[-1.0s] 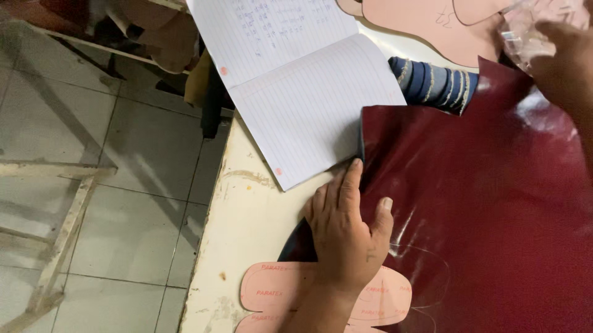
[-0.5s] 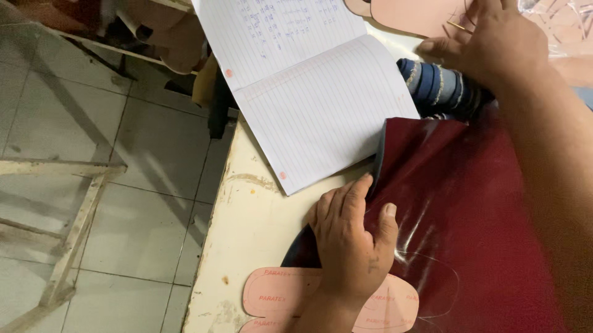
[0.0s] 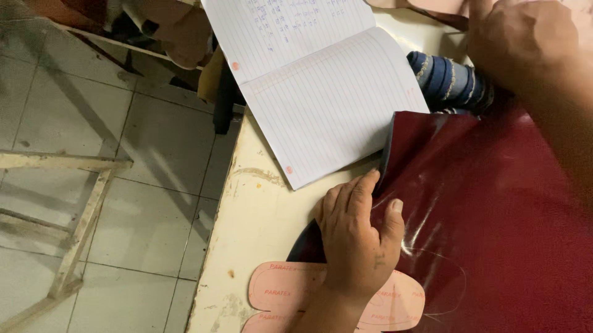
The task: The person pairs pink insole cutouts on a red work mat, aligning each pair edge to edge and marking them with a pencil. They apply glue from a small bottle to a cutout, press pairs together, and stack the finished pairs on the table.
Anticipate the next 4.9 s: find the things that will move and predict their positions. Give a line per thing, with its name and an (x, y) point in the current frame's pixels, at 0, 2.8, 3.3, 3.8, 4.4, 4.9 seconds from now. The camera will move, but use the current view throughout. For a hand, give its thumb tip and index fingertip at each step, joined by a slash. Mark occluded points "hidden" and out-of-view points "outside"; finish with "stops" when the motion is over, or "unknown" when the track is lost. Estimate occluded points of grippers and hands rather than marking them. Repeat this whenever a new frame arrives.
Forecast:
pink paired insole cutout marked KONA: hidden hidden hidden hidden (484, 229) (481, 257)
bunch of plain pink insole templates: hidden hidden hidden (539, 90) (525, 122) (525, 122)
left hand: (398, 203)/(375, 171) (396, 205)/(371, 176) (398, 202)/(373, 168) (395, 201)/(374, 168) (383, 180)/(371, 151) (411, 309)/(392, 264)

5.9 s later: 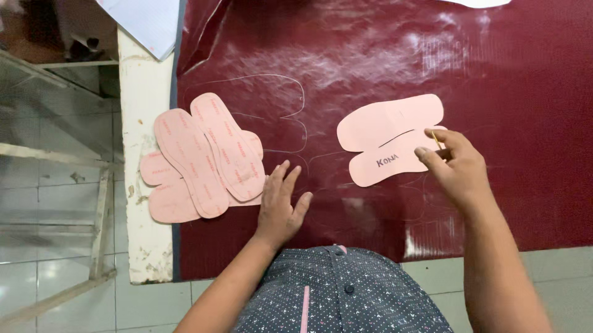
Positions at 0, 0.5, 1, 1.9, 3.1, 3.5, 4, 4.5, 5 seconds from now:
pink paired insole cutout marked KONA: (393, 140) (388, 144) (378, 149) (375, 105) (362, 108) stops
thin yellow pencil: (435, 140) (449, 142) (440, 146) (438, 123) (425, 129) stops
left hand: (305, 193)/(292, 166) (312, 197)/(301, 171) (357, 209)/(347, 178) (322, 146)/(312, 125) (311, 145)/(293, 127) (312, 145)/(307, 134) (312, 146)/(307, 135) (312, 146)/(307, 136) (311, 147)/(300, 138)
right hand: (421, 153)/(432, 133) (426, 163)/(452, 139) (421, 161)/(435, 147) (423, 131)/(427, 127) (417, 134)/(419, 122) stops

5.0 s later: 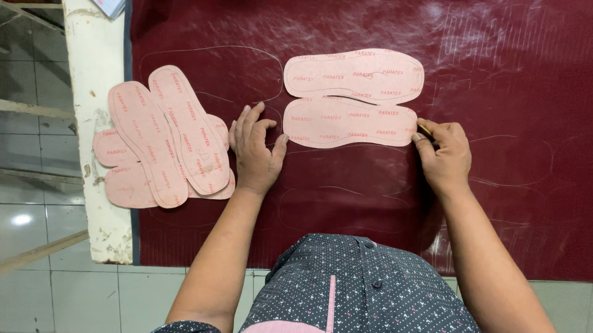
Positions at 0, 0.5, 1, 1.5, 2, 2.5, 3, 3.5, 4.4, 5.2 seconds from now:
pink paired insole cutout marked KONA: (352, 98) (352, 99) (353, 97) (359, 94) (365, 93) (361, 91) (360, 93) (359, 96) stops
thin yellow pencil: (424, 130) (424, 129) (424, 126) hidden hidden hidden hidden (431, 47) (418, 143) hidden
left hand: (287, 138)/(275, 127) (288, 141)/(291, 129) (370, 165)/(365, 126) (376, 165)/(374, 128) (386, 164)/(384, 136) (390, 165)/(371, 126) (388, 162)/(367, 123) (382, 166)/(368, 123) (367, 135)/(362, 132) (358, 109)/(358, 113)
right hand: (414, 135)/(419, 121) (414, 135)/(419, 121) (416, 130)/(419, 121) (335, 141)/(334, 135) (304, 143)/(303, 140) (306, 90)/(308, 89) (277, 39)/(282, 39) (432, 43)/(432, 44) (414, 148)/(416, 145) (347, 142)/(344, 137)

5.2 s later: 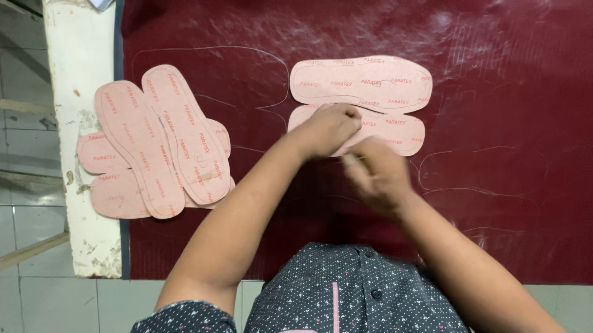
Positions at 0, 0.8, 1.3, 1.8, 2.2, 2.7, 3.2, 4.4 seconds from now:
pink paired insole cutout marked KONA: (359, 105) (359, 103) (357, 138) (339, 198) (343, 194) (328, 192) stops
thin yellow pencil: hidden (367, 108) (397, 139) (422, 165) (415, 175) (406, 187) stops
left hand: (363, 119)/(361, 122) (352, 145)/(360, 131) (348, 181)/(355, 162) (331, 228)/(333, 222) (337, 245)/(340, 223) (287, 248)/(263, 225) (298, 243)/(261, 212) outside
right hand: (352, 154)/(350, 149) (375, 105)/(376, 101) (427, 143)/(422, 137) (415, 175)/(426, 153) (411, 178)/(424, 155) (412, 208)/(438, 180) (406, 205)/(429, 179) (116, 206)/(96, 192)

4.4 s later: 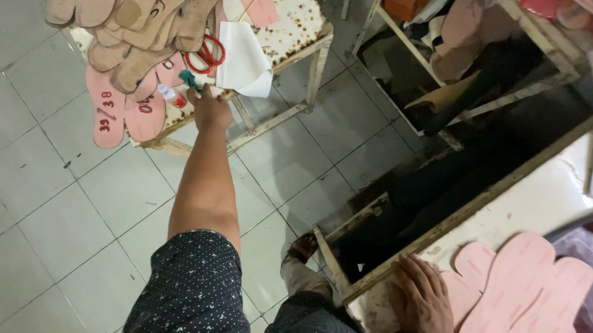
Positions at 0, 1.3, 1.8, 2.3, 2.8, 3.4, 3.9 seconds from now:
small glue bottle with red label: (171, 95) (422, 305) outside outside outside outside outside
small teal cloth: (190, 80) (458, 274) outside outside outside outside outside
left hand: (220, 92)/(201, 78) (411, 302)/(431, 282) outside outside outside outside outside
right hand: (392, 285)/(397, 266) outside/(483, 322) outside outside outside outside outside

